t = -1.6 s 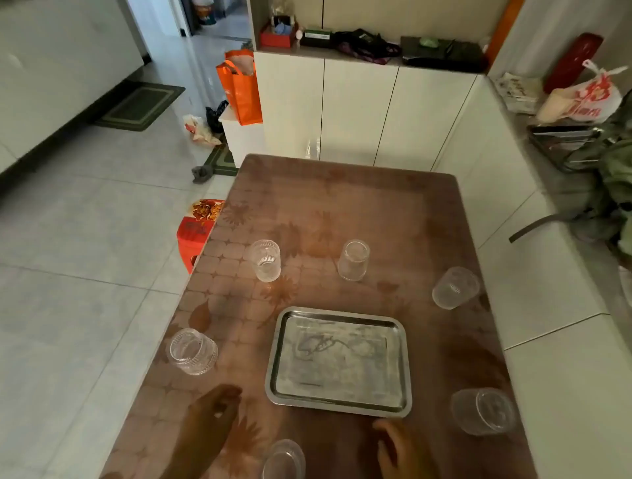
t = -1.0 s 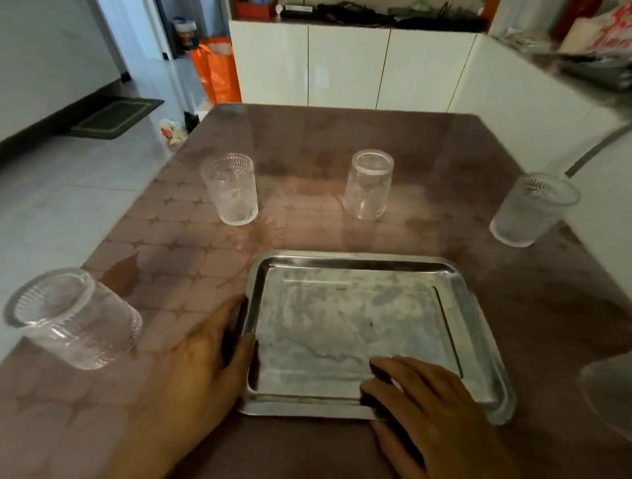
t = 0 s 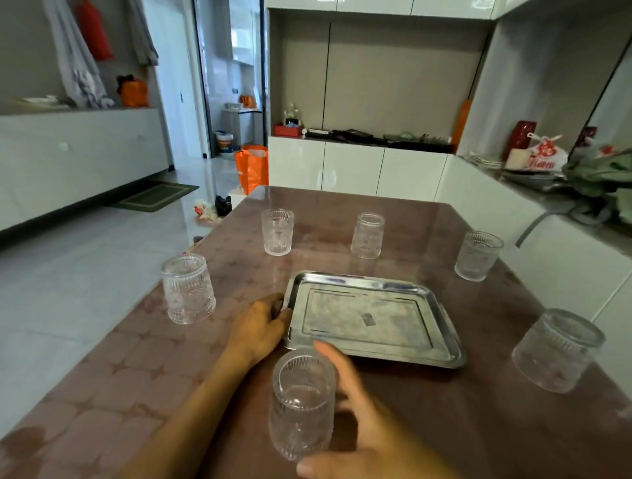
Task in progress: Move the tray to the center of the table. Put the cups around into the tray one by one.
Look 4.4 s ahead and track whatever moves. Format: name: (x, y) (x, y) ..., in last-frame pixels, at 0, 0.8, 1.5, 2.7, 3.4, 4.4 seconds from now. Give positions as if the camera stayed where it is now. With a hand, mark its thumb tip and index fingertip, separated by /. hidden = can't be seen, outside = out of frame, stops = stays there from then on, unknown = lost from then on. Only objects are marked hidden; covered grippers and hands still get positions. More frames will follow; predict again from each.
clear ribbed glass cup: (302, 403) (317, 273) stops
clear ribbed glass cup: (188, 288) (188, 288) (188, 288) (290, 287) (363, 280) (358, 280)
left hand: (291, 306)/(293, 309) (289, 308)/(289, 315) (288, 308)/(286, 320) (325, 320)/(300, 271) (289, 304)/(290, 309) (282, 311)/(290, 305)
right hand: (297, 469)/(312, 345) (296, 285)/(320, 259) (367, 330)/(373, 319) (345, 341)/(360, 287) (346, 287)/(369, 266) (526, 346)/(586, 319)

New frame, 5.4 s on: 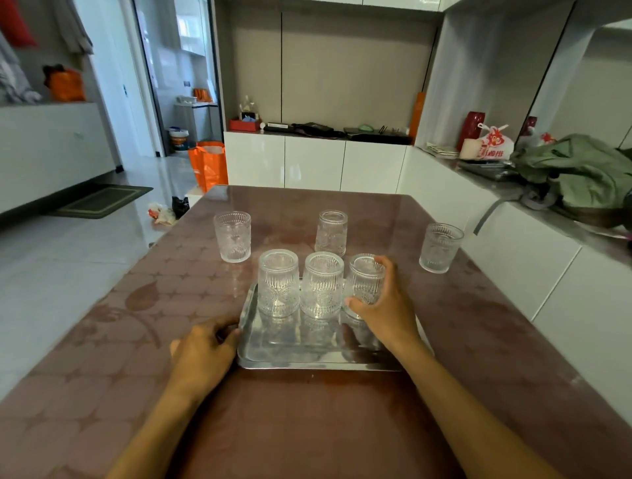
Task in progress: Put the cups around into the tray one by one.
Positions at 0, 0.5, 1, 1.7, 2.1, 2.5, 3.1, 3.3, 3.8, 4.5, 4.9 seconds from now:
clear ribbed glass cup: (233, 237) (233, 237) (234, 236) (238, 296) (271, 319) stops
clear ribbed glass cup: (332, 232) (332, 232) (332, 232) (332, 232) (332, 232) (332, 232) (332, 232) (329, 234) (335, 186) (326, 322) (330, 316)
left hand: (239, 322)/(248, 314) (225, 299)/(230, 287) (252, 255)/(229, 241) (262, 292)/(234, 250) (300, 316)/(277, 287) (260, 279)/(259, 272) (243, 295)/(242, 292) (246, 296)/(247, 296) (248, 297)/(249, 298) (243, 308)/(256, 306) (243, 314)/(251, 311)
right hand: (345, 300)/(371, 259) (299, 339)/(297, 340) (297, 343)/(297, 336) (335, 323)/(333, 309) (341, 326)/(338, 315) (346, 320)/(344, 309) (325, 221)/(331, 202) (319, 229)/(330, 214) (331, 175)/(344, 160) (312, 315)/(322, 288) (367, 269)/(369, 254)

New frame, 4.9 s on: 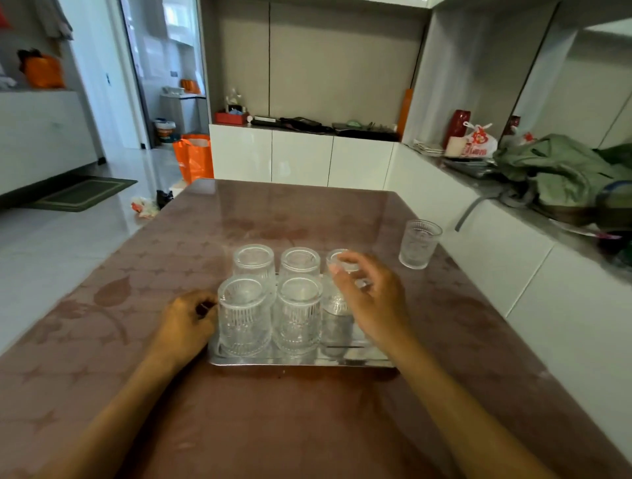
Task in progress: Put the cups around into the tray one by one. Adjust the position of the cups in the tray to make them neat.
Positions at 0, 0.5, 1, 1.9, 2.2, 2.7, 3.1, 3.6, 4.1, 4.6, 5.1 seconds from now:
clear ribbed glass cup: (419, 244) (423, 244) (421, 252) (341, 323) (376, 314) (353, 316) (355, 315) (353, 316) stops
left hand: (216, 310)/(225, 306) (217, 314)/(229, 306) (179, 285)/(183, 277) (382, 367)/(346, 268) (249, 304)/(233, 270) (232, 344)/(234, 317) (228, 346)/(229, 277) (228, 344)/(237, 266) (224, 335)/(237, 263) (215, 299)/(236, 239) (245, 324)/(275, 250)
right hand: (340, 264)/(342, 249) (420, 250)/(420, 239) (435, 265)/(430, 266) (322, 371)/(347, 294) (350, 337)/(373, 286) (340, 338)/(355, 284) (372, 358)/(360, 273) (359, 353)/(352, 274) (357, 354)/(351, 274) (377, 308)/(370, 231) (298, 314)/(282, 238)

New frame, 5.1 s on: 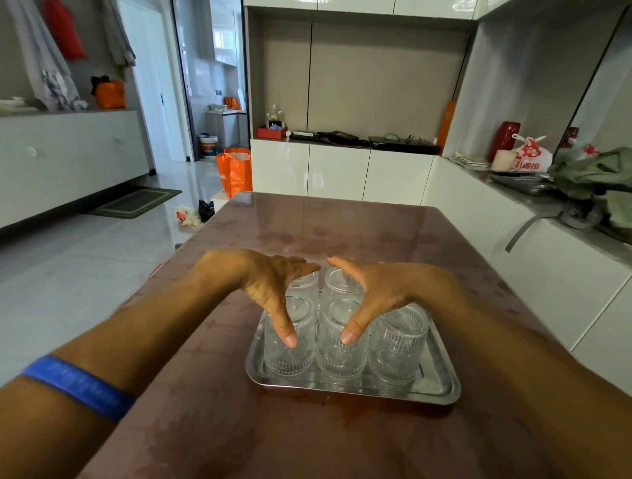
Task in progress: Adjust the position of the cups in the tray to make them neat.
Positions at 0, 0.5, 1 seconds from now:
left hand: (293, 346)/(319, 268) (291, 343)/(302, 256) (291, 346)/(299, 258)
right hand: (346, 338)/(327, 256) (409, 340)/(390, 258) (400, 342)/(383, 267)

